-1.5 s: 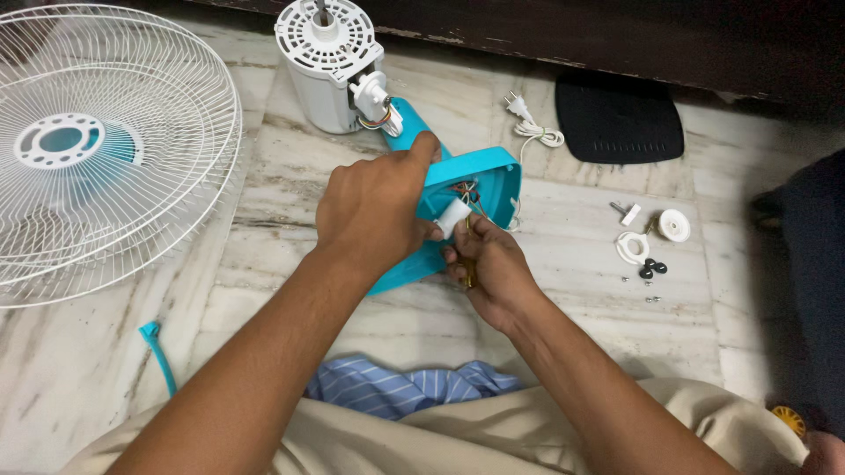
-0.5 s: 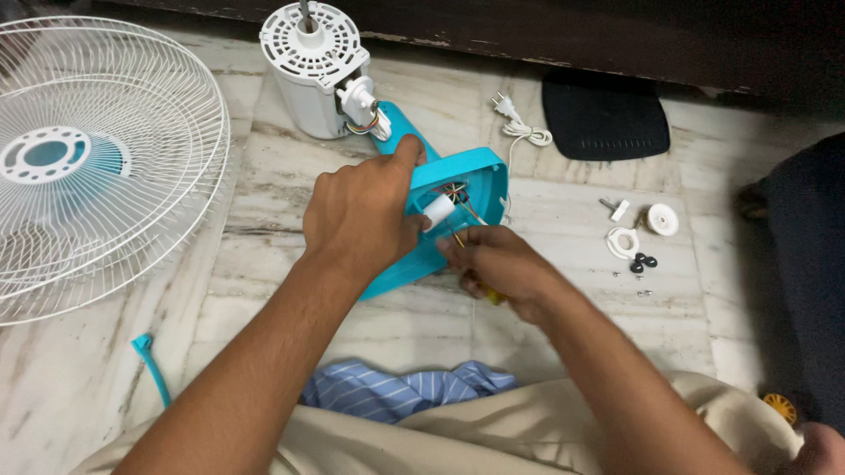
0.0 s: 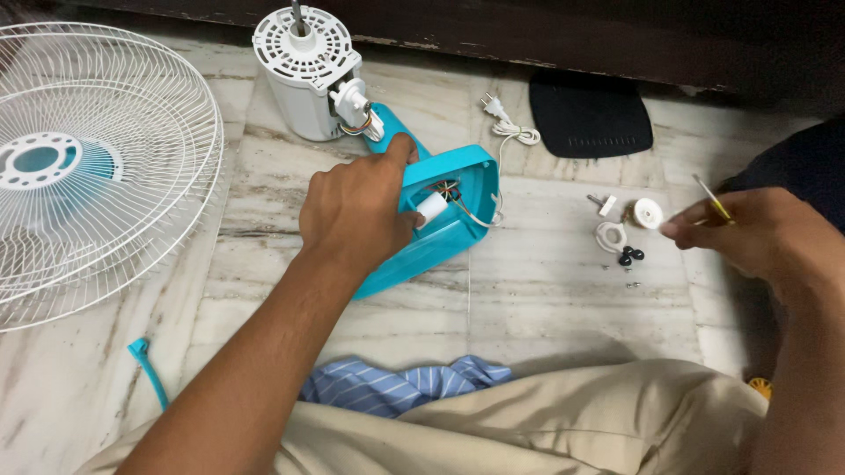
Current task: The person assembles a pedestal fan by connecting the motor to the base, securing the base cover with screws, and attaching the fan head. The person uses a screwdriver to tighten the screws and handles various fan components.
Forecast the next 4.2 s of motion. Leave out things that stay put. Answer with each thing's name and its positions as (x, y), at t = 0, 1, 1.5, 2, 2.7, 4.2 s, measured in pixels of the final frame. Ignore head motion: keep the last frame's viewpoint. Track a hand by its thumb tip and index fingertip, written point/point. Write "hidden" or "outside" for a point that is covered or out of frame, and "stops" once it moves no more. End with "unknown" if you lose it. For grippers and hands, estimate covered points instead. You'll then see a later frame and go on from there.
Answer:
yellow-handled screwdriver: (718, 207) (556, 209) (484, 221) (467, 246) (470, 243) (474, 225)
left hand: (416, 227)/(406, 168) (414, 227)/(400, 172) (415, 222)/(398, 167) (413, 218)/(400, 167) (419, 200)/(431, 195) (416, 205)/(410, 206)
right hand: (666, 232)/(683, 236) (522, 230)/(530, 231) (448, 231)/(444, 226) (438, 224)/(429, 223) (445, 221)/(436, 217) (429, 221)/(432, 214)

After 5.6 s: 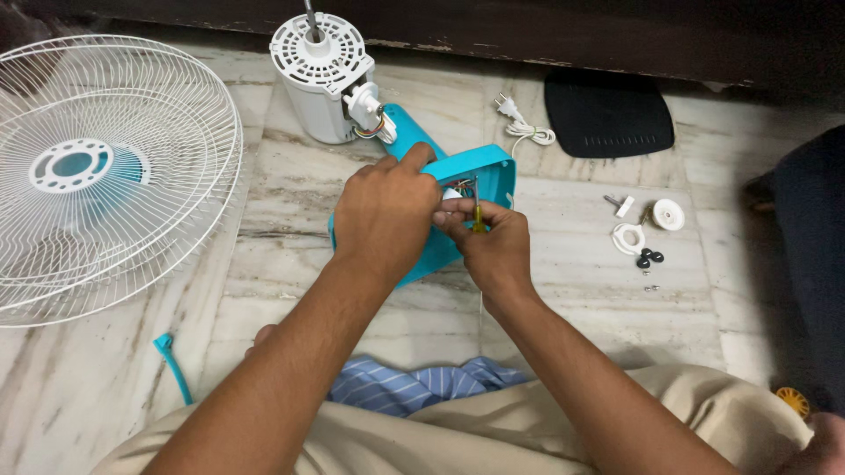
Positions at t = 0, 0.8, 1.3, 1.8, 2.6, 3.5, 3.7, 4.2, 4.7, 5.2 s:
yellow-handled screwdriver: (478, 219) (476, 217) (485, 224) (472, 236) stops
left hand: (426, 209)/(417, 203) (427, 210)/(427, 211) (419, 207)/(424, 213) (418, 210)/(424, 216) (418, 209)/(423, 215) (411, 210)/(432, 210) (418, 219)/(427, 214) (422, 217)/(426, 216) (423, 212)/(425, 217) (419, 214)/(420, 221)
right hand: (438, 218)/(439, 210) (433, 217)/(438, 216) (452, 238)/(455, 225) (472, 242)/(476, 235) (468, 241)/(475, 232) (467, 246)/(473, 225) (466, 243)/(474, 229) (467, 242)/(474, 231) (469, 240)/(476, 231) (465, 238)/(467, 234)

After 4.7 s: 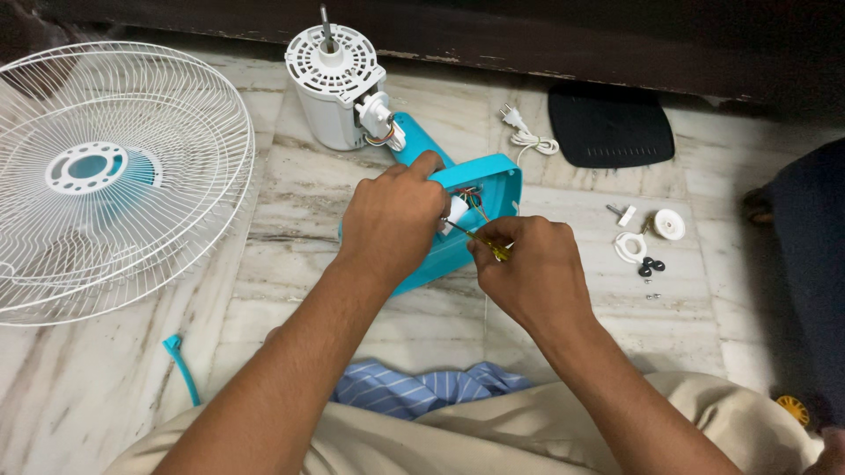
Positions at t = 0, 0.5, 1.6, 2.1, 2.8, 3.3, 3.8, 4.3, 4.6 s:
yellow-handled screwdriver: (486, 243) (482, 244) (482, 248) (476, 251) (466, 237) (466, 233) (464, 236) (483, 244) (478, 243)
right hand: (474, 244)/(481, 234) (470, 242)/(473, 238) (460, 242)/(471, 236) (455, 248)/(470, 238) (469, 230)/(465, 253) (465, 238)/(475, 233) (465, 240)/(469, 234) (465, 237)/(470, 230) (465, 251)/(469, 230)

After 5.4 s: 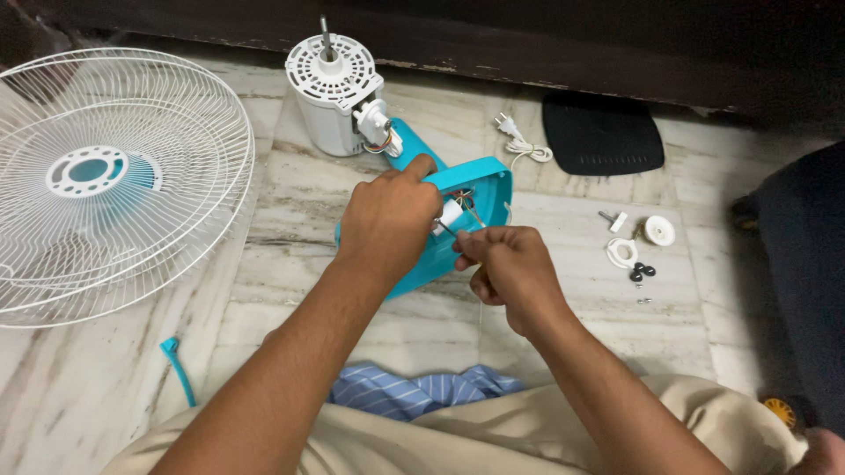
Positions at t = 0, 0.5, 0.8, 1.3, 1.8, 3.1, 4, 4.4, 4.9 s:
yellow-handled screwdriver: (458, 239) (456, 236) (468, 251) (449, 240) (465, 264) (454, 251) (472, 243) (434, 239) (450, 242)
right hand: (461, 237)/(458, 251) (453, 238)/(455, 243) (448, 253)/(464, 234) (448, 241)/(454, 248) (457, 229)/(456, 251) (451, 238)/(453, 233) (453, 248)/(460, 235) (453, 237)/(452, 235) (458, 240)/(460, 235)

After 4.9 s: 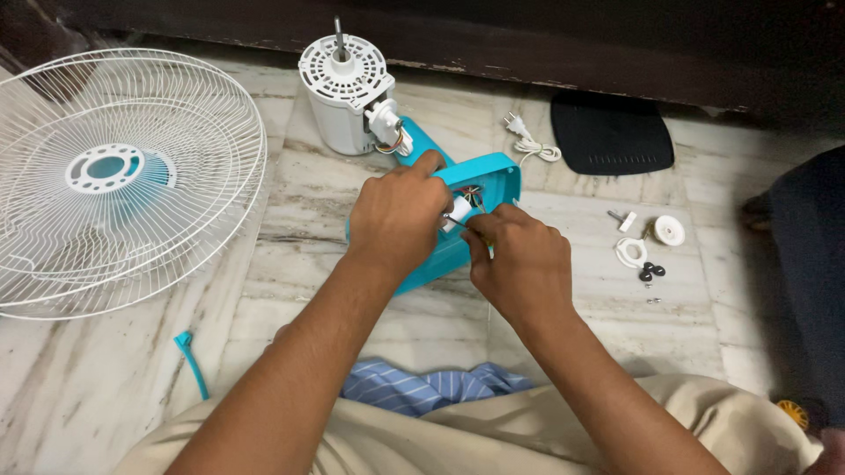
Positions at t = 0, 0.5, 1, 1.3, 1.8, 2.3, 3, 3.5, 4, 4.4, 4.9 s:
yellow-handled screwdriver: (473, 234) (463, 230) (478, 237) (461, 227) (555, 241) (566, 318) stops
black base cover: (611, 135) (611, 135) (611, 135) (611, 135) (611, 135) (611, 135) (600, 127) (612, 137) (722, 144) (640, 325) (340, 142)
teal fan base with white motor: (440, 222) (441, 222) (443, 220) (442, 220) (448, 221) (445, 223) (423, 192) (444, 189) (567, 406) stops
left hand: (428, 217)/(437, 217) (431, 218)/(439, 218) (435, 220)/(441, 216) (434, 219)/(442, 216) (447, 224)/(445, 213) (463, 211)/(457, 199) (491, 199)/(492, 175) (495, 194)/(496, 174) (462, 169)/(454, 155) (430, 161)/(444, 148) (243, 155)/(266, 134)
right hand: (470, 237)/(472, 232) (467, 230)/(470, 247) (467, 234)/(469, 231) (465, 232)/(463, 244) (556, 246)/(564, 242) (590, 271)/(599, 266) (572, 194)/(575, 173) (585, 195)/(572, 160) (646, 163)/(653, 126) (528, 299)/(516, 276) (592, 267)/(587, 252)

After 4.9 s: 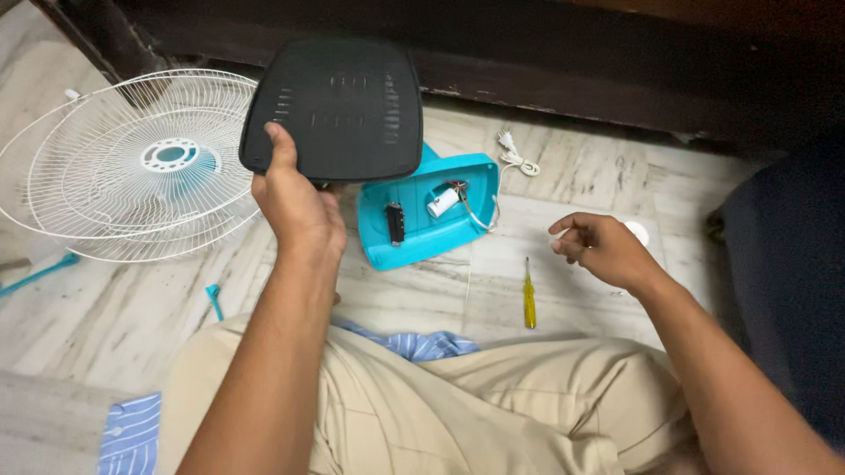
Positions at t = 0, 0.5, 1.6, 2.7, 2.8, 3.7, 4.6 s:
black base cover: (334, 110) (305, 136) (385, 143) (489, 229) (478, 242) (436, 228) (454, 207)
teal fan base with white motor: (428, 211) (428, 211) (428, 211) (428, 211) (428, 211) (428, 211) (428, 131)
left hand: (269, 122)/(287, 113) (232, 139)/(262, 133) (297, 127)/(330, 130) (422, 229)/(396, 172) (412, 247)/(379, 182) (391, 241)/(359, 231) (401, 197)/(374, 196)
right hand: (553, 247)/(552, 236) (520, 255)/(513, 215) (536, 170)/(531, 164) (592, 203)/(582, 195) (576, 210)/(566, 197) (506, 207)/(510, 187) (527, 180)/(533, 153)

